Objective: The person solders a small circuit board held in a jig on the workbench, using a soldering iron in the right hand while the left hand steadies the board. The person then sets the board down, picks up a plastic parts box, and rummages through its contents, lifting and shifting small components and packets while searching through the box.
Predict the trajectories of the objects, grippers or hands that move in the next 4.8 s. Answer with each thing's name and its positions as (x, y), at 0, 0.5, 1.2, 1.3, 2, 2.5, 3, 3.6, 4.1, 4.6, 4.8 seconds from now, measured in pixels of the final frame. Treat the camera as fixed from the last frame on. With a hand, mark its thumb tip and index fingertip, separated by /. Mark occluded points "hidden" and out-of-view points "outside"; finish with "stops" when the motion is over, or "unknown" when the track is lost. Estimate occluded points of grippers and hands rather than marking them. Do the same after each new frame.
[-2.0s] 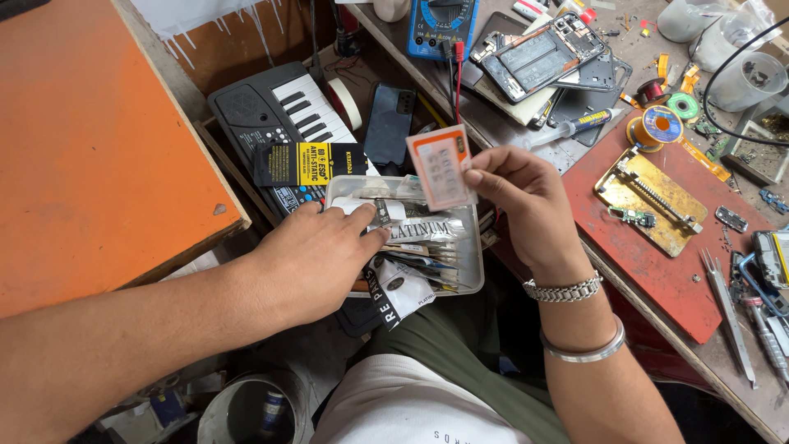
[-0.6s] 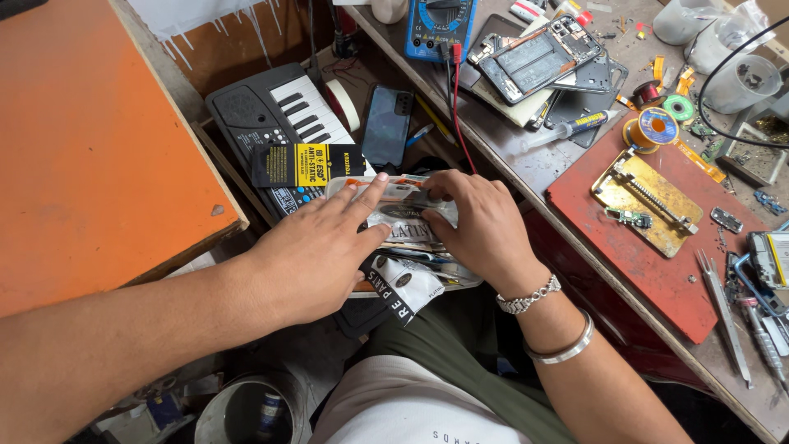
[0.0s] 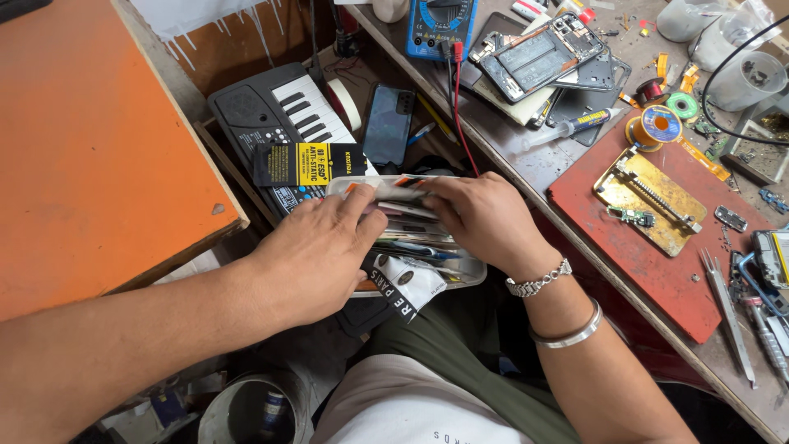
silver Platinum packet: (407, 206) (401, 193) (404, 184) (404, 184) (404, 184) hidden hidden hidden hidden hidden hidden
small white Spare Parts packet: hidden hidden hidden hidden (427, 201) (435, 230) (441, 222) (413, 202) (411, 197) hidden hidden
small clear packet with oval logo: hidden hidden hidden hidden hidden hidden hidden hidden (415, 219) (419, 205) (435, 216)
left hand: (355, 273)/(371, 218) (357, 278)/(370, 223) (350, 273)/(385, 218) (350, 275)/(385, 218) (351, 272)/(385, 219) (353, 278)/(380, 229) (351, 278)/(380, 228) (360, 286)/(373, 243) (360, 283)/(382, 229) stops
right hand: (429, 203)/(423, 184) (427, 207)/(417, 194) (451, 216)/(457, 203) (462, 222)/(464, 205) (455, 193)/(453, 184) (469, 226)/(460, 221) (477, 219)/(470, 210) (440, 210)/(448, 206) (446, 227)/(432, 197) (451, 213)/(443, 200) (471, 219)/(466, 211)

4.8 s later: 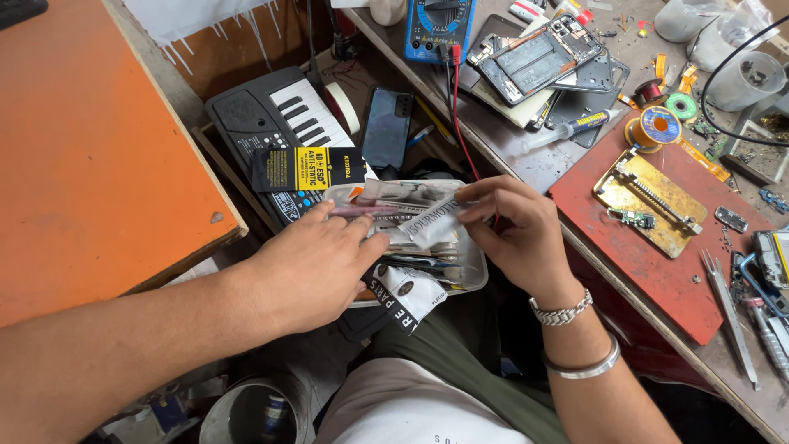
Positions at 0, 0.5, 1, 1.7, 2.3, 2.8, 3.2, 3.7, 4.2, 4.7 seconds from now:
small clear packet with oval logo: (434, 221) (444, 196) (439, 194) (428, 198) hidden hidden hidden hidden hidden hidden
large white packet with black and yellow stripe: hidden (415, 236) (415, 236) (415, 236) (406, 235) (407, 226) (451, 242) (453, 239) (468, 274) (479, 275)
left hand: (360, 290)/(379, 236) (359, 290)/(377, 236) (359, 292)/(379, 236) (358, 293)/(377, 244) (357, 287)/(369, 261) stops
right hand: (471, 223)/(465, 215) (479, 209)/(471, 192) (473, 208)/(466, 190) (447, 234)/(450, 228) (435, 230)/(439, 224) (443, 242)/(431, 229) (480, 237)/(489, 244) (483, 239)/(489, 246) (504, 261)/(517, 269) (514, 264)/(528, 271)

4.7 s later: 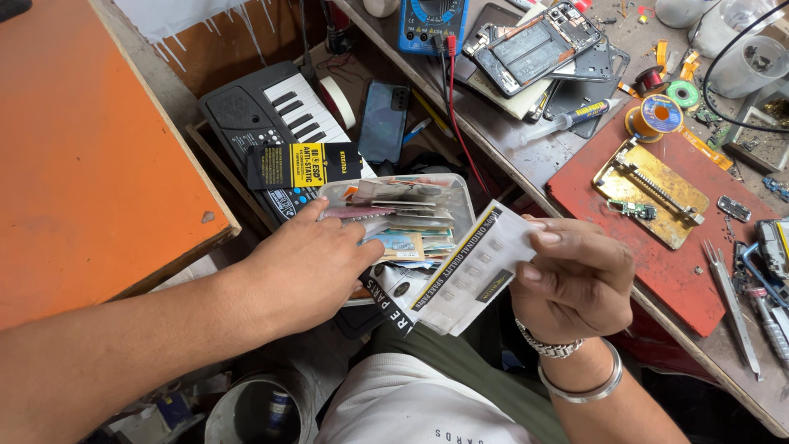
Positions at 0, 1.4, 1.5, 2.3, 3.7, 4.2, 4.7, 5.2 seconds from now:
large white packet with black and yellow stripe: (475, 269) (412, 221) (406, 222) hidden hidden hidden hidden hidden
tan packet with blue label: hidden hidden hidden hidden (426, 194) (429, 196) (432, 200) (416, 209)
right hand: (511, 258)/(525, 264) (446, 224)/(450, 220) (443, 235)/(445, 230) (425, 204)/(436, 199) (451, 199)/(442, 193) (454, 202)/(453, 197) (456, 204)/(455, 201) (436, 224)/(429, 216)

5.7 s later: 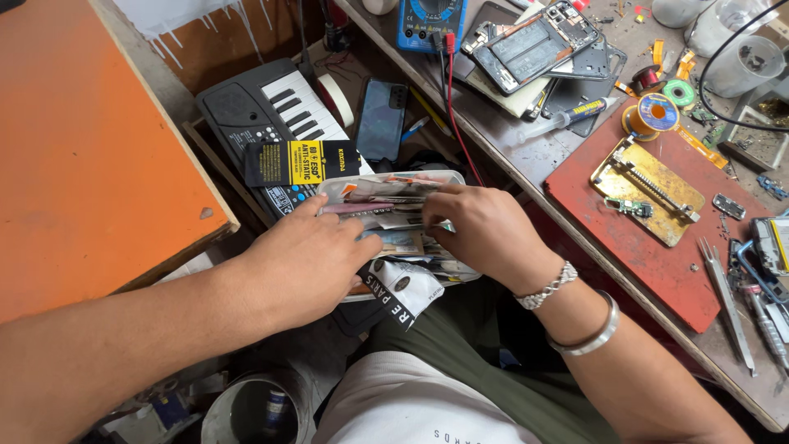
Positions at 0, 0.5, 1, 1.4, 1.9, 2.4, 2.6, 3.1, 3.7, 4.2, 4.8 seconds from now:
teal-bordered white packet: hidden hidden hidden (415, 212) (432, 227) (445, 217) (429, 209) (405, 215) hidden hidden hidden
left hand: (356, 286)/(367, 248) (356, 283)/(365, 249) (357, 284)/(366, 250) (356, 285)/(368, 247) (355, 285)/(364, 251) (354, 284)/(366, 249) (354, 286)/(365, 250) (355, 285)/(366, 249) (356, 285)/(364, 250) (358, 285)/(366, 249) (359, 280)/(379, 211)
right hand: (432, 232)/(435, 224) (427, 213)/(432, 203) (432, 225)/(425, 216) (432, 203)/(427, 195) (459, 227)/(459, 228) (475, 213)/(475, 211) (467, 219)/(465, 207) (428, 230)/(418, 208) (430, 203)/(434, 194) (440, 237)/(423, 217) (439, 213)/(432, 204)

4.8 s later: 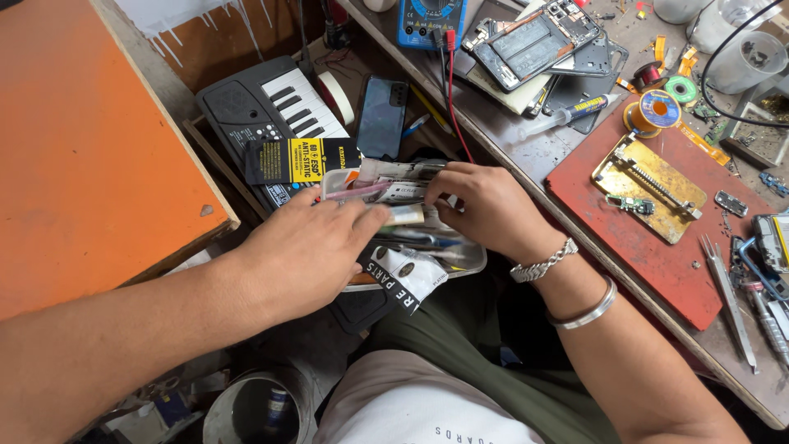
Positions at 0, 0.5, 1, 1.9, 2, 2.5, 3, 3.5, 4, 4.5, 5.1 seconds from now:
black and white Spare Parts bag: (406, 274) (407, 271) (407, 274) (408, 269) (408, 269) (408, 269) (408, 269) (408, 269) (408, 269) (414, 269) (422, 291)
left hand: (359, 278)/(379, 208) (358, 272)/(386, 208) (353, 270)/(370, 226) (345, 262)/(370, 219) (347, 263)/(369, 219) (345, 260)/(360, 244) (342, 259)/(360, 244) (345, 256)/(371, 232) (343, 255)/(368, 233) (355, 259)/(356, 245) (354, 306)/(391, 253)
right hand: (440, 210)/(433, 202) (441, 210)/(434, 202) (433, 212)/(424, 207) (437, 196)/(433, 189) (436, 197)/(435, 190) (437, 228)/(435, 220) (422, 221)/(394, 184) (442, 199)/(447, 184) (445, 200)/(448, 189) (443, 250)/(428, 245) (428, 236)/(407, 224)

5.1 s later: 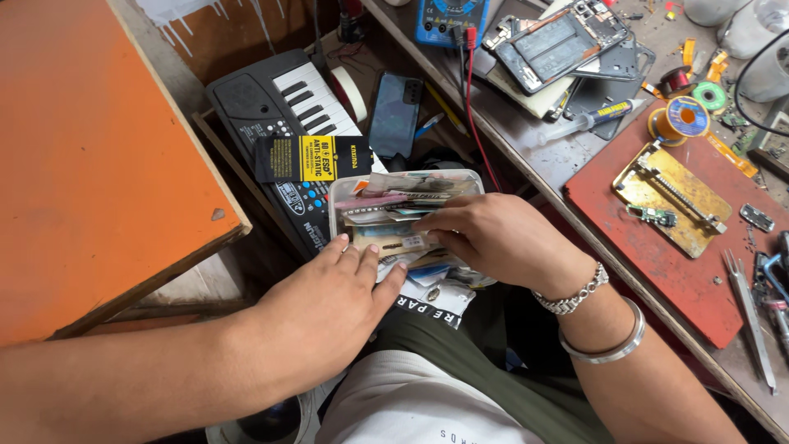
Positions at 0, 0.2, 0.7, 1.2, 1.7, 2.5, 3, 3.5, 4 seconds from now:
right hand: (440, 243)/(419, 230) (432, 235)/(403, 210) (402, 250)/(399, 207) (417, 250)/(411, 225) (420, 258)/(397, 242) (400, 260)/(391, 236) (407, 245)/(376, 194) (398, 249)/(390, 225) (402, 238)/(384, 220)

